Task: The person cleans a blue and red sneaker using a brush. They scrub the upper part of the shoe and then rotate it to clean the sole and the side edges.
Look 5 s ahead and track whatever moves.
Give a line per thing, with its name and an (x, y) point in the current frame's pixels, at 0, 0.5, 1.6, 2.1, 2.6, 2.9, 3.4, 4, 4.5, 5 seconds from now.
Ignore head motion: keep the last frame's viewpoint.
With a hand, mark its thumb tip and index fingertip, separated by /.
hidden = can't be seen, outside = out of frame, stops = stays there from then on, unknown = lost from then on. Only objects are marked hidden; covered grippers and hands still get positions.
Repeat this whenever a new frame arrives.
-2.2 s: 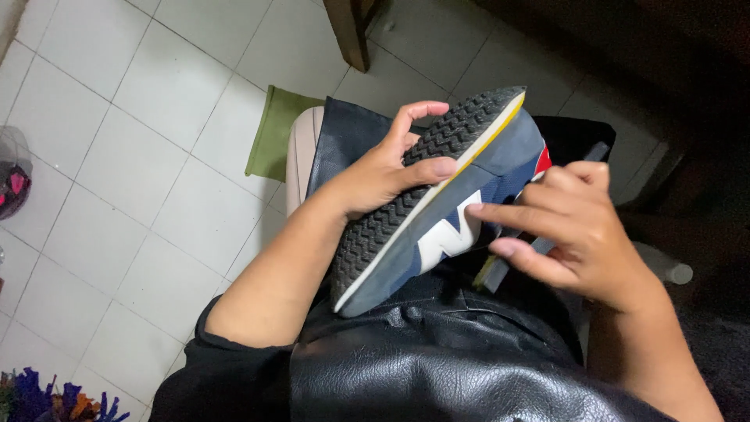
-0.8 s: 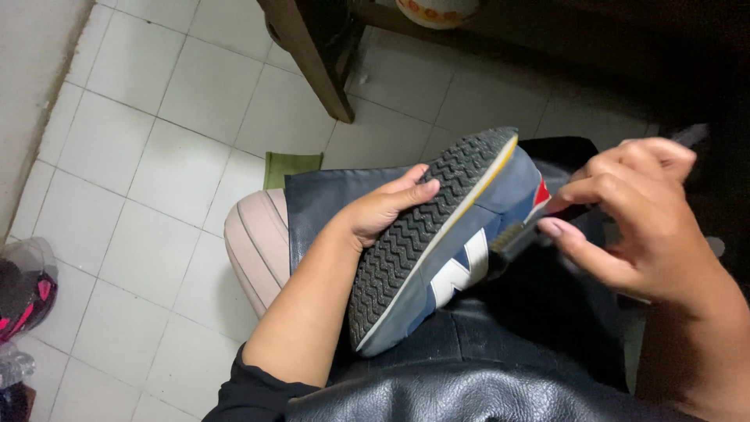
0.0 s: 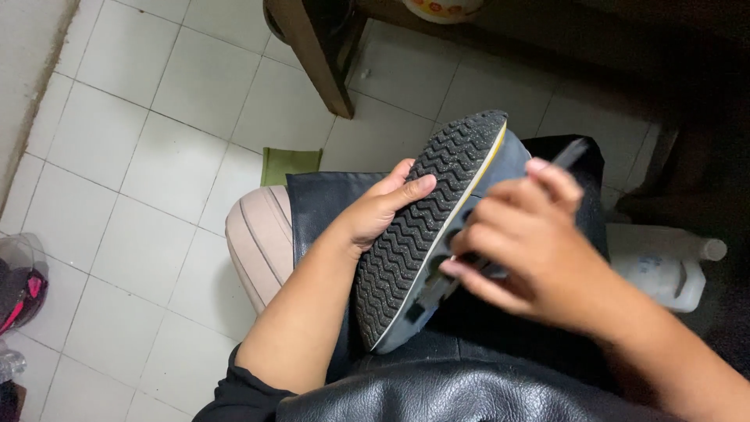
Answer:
blue and red sneaker: (439, 229) (439, 231) (433, 234) (431, 234) stops
small black-handled brush: (498, 230) (488, 227) (552, 162) (556, 157) (559, 164) (514, 190) (522, 180) (537, 166) (538, 165) (537, 181)
left hand: (430, 179)/(439, 165) (430, 180)/(413, 166) (429, 179)/(406, 167) stops
right hand: (454, 257)/(470, 248) (453, 261)/(463, 248) (497, 195)/(511, 187) (499, 189)/(514, 180) (500, 198)/(515, 186) (472, 224)/(482, 214) (475, 212)/(486, 201) (486, 198)/(499, 189) (486, 199)/(501, 190) (485, 212)/(499, 201)

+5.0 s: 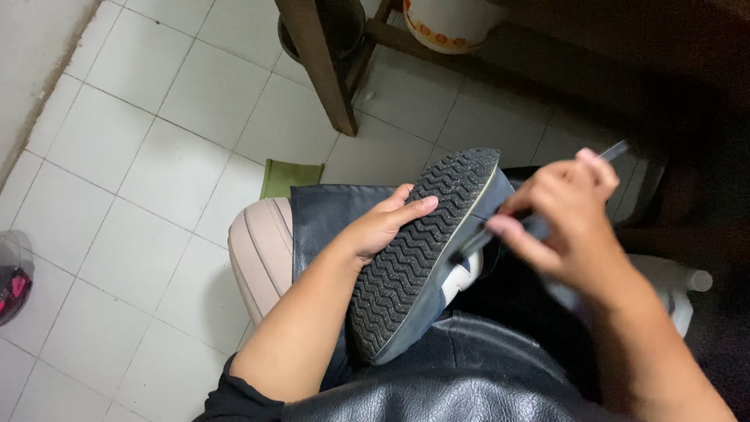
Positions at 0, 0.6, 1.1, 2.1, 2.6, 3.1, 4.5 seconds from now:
blue and red sneaker: (430, 254) (430, 251) (430, 254) (441, 239) (436, 244) (436, 246) (430, 250)
small black-handled brush: (538, 202) (499, 238) (493, 240) (527, 237) (512, 242) (497, 238) (492, 228)
left hand: (431, 199)/(407, 187) (431, 198)/(407, 186) (431, 200)/(409, 188) (428, 205)/(433, 177) (430, 205)/(429, 178) (431, 205)/(415, 178) (430, 204)/(419, 182)
right hand: (488, 229)/(501, 219) (467, 262)/(476, 250) (463, 264)/(473, 252) (470, 273)/(485, 256) (466, 281)/(479, 263) (460, 271)/(472, 255) (456, 264)/(475, 243)

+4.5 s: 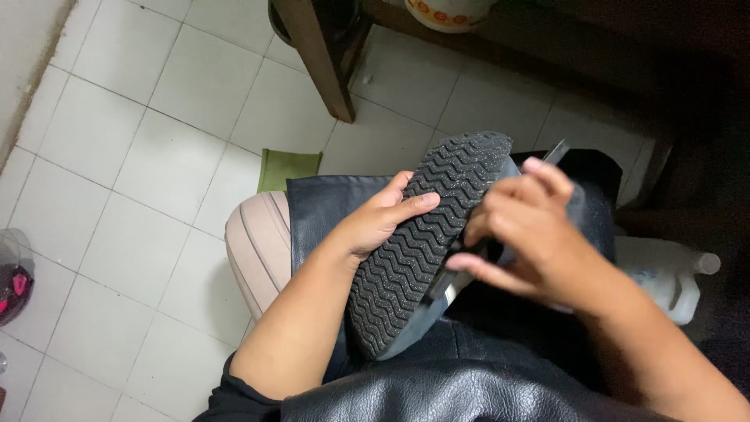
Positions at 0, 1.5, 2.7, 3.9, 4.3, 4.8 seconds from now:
small black-handled brush: (497, 223) (533, 201) (560, 202) (528, 210) (509, 233) (512, 227)
right hand: (459, 260)/(478, 238) (490, 238)/(511, 212) (504, 236)/(533, 213) (489, 244)/(508, 220) (475, 267)/(493, 239) (476, 257)/(494, 236)

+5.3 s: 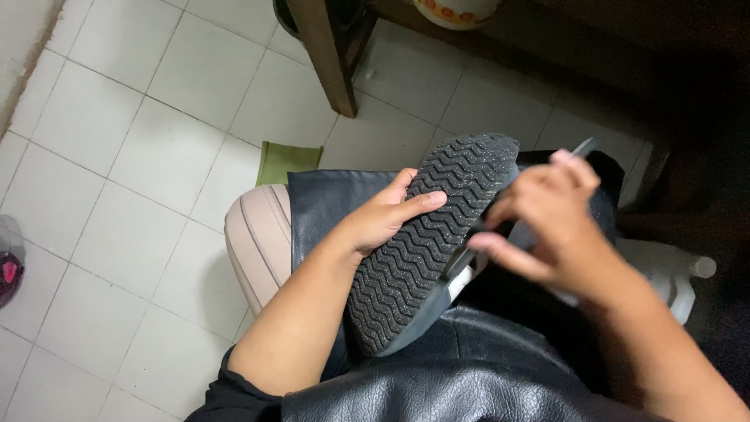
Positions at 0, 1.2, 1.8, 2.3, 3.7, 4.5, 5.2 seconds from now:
small black-handled brush: (519, 211) (560, 191) (513, 228) (531, 211) (539, 202) (568, 201) (570, 178)
right hand: (478, 244)/(495, 224) (502, 223)/(526, 205) (472, 258)/(491, 237) (490, 238)/(513, 221) (499, 230)/(523, 207) (512, 226)/(541, 208) (518, 201)/(547, 187)

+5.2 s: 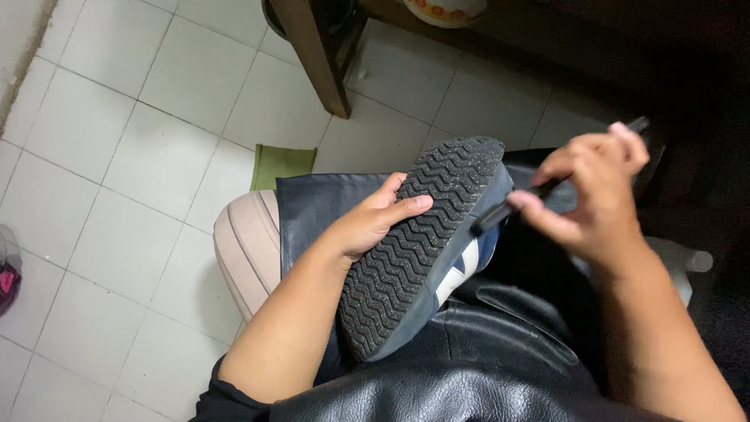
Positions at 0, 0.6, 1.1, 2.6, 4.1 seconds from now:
small black-handled brush: (559, 176) (563, 182) (551, 195) (499, 230) (487, 231)
right hand: (508, 201)/(536, 186) (507, 208)/(535, 193) (497, 224)/(523, 207) (465, 260)/(481, 240) (454, 260)/(470, 239)

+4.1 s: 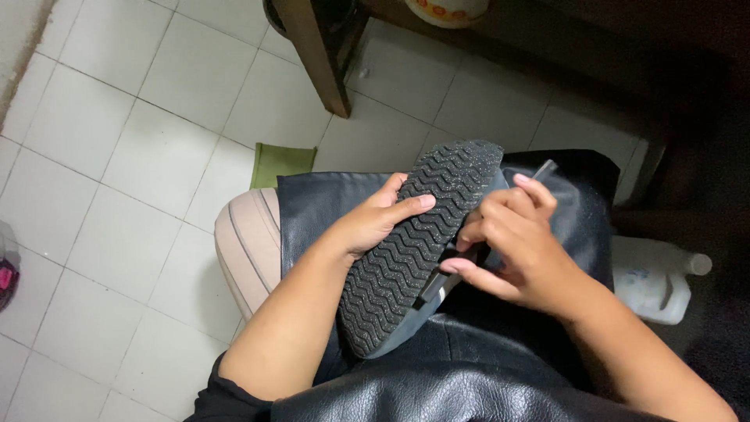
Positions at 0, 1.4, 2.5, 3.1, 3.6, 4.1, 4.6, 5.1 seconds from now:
blue and red sneaker: (424, 246) (427, 247) (434, 258) (434, 274) (447, 296) (460, 297) (448, 303) (448, 258)
small black-handled brush: (487, 232) (550, 200) (622, 183) (648, 201) (641, 227) (599, 236) (574, 236) (599, 201)
left hand: (429, 198)/(421, 176) (426, 200)/(423, 176) (421, 216)/(433, 187) (412, 230)/(437, 202) (416, 265)/(453, 197) (432, 352)/(461, 199) (429, 337)/(476, 224) (442, 269)/(441, 165)
right hand: (454, 261)/(470, 240) (500, 225)/(527, 208) (558, 201)/(591, 188) (591, 202)/(626, 197) (598, 238)/(635, 229) (568, 242)/(596, 229) (568, 235)/(571, 219) (607, 222)/(574, 191)

